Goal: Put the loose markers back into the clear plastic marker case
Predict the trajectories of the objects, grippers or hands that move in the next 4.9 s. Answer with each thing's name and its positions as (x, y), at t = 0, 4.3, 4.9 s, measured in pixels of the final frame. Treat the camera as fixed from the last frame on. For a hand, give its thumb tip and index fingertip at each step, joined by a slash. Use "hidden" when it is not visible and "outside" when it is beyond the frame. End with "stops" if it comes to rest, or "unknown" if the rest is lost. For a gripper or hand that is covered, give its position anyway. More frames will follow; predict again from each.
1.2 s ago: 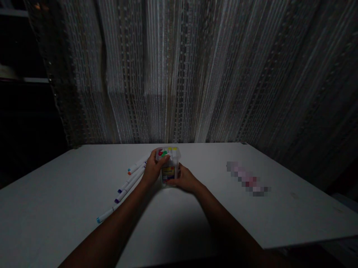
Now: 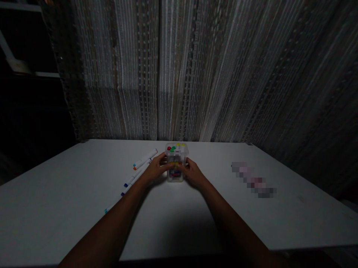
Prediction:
left hand: (175, 164)/(175, 155) (156, 173)/(156, 179) (169, 159)/(172, 155)

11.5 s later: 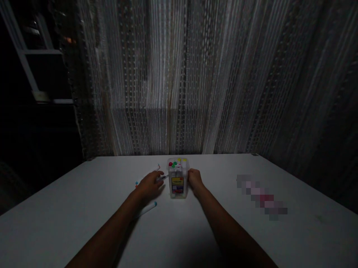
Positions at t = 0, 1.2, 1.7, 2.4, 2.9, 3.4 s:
left hand: (162, 182)/(164, 176) (155, 192)/(162, 190) (161, 194)/(167, 191) (154, 167)/(155, 165) (160, 185)/(165, 183) (164, 182)/(168, 177)
right hand: (186, 175)/(184, 176) (185, 203)/(190, 209) unknown

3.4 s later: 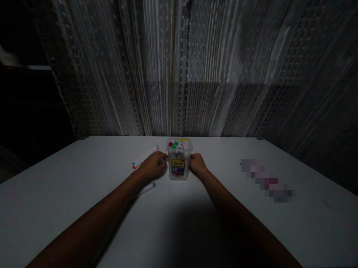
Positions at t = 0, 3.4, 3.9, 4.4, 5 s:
left hand: (164, 162)/(168, 158) (166, 169)/(168, 166) (161, 170)/(165, 163) (161, 168)/(162, 164) (164, 170)/(163, 169)

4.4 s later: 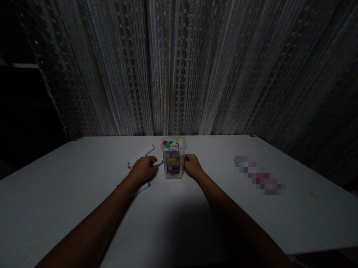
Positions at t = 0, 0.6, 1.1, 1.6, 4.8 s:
left hand: (156, 166)/(157, 162) (159, 168)/(158, 167) (159, 170)/(161, 167) (159, 166)/(161, 165) (165, 158)/(163, 163)
right hand: (181, 159)/(177, 162) (184, 157)/(180, 156) (183, 160)/(180, 159) (183, 162)/(180, 159) (179, 182)/(175, 162)

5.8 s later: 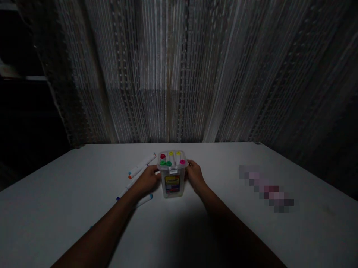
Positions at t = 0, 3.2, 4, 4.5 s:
left hand: (170, 174)/(171, 172) (162, 167)/(164, 168) stops
right hand: (183, 161)/(182, 162) (184, 163)/(185, 171) stops

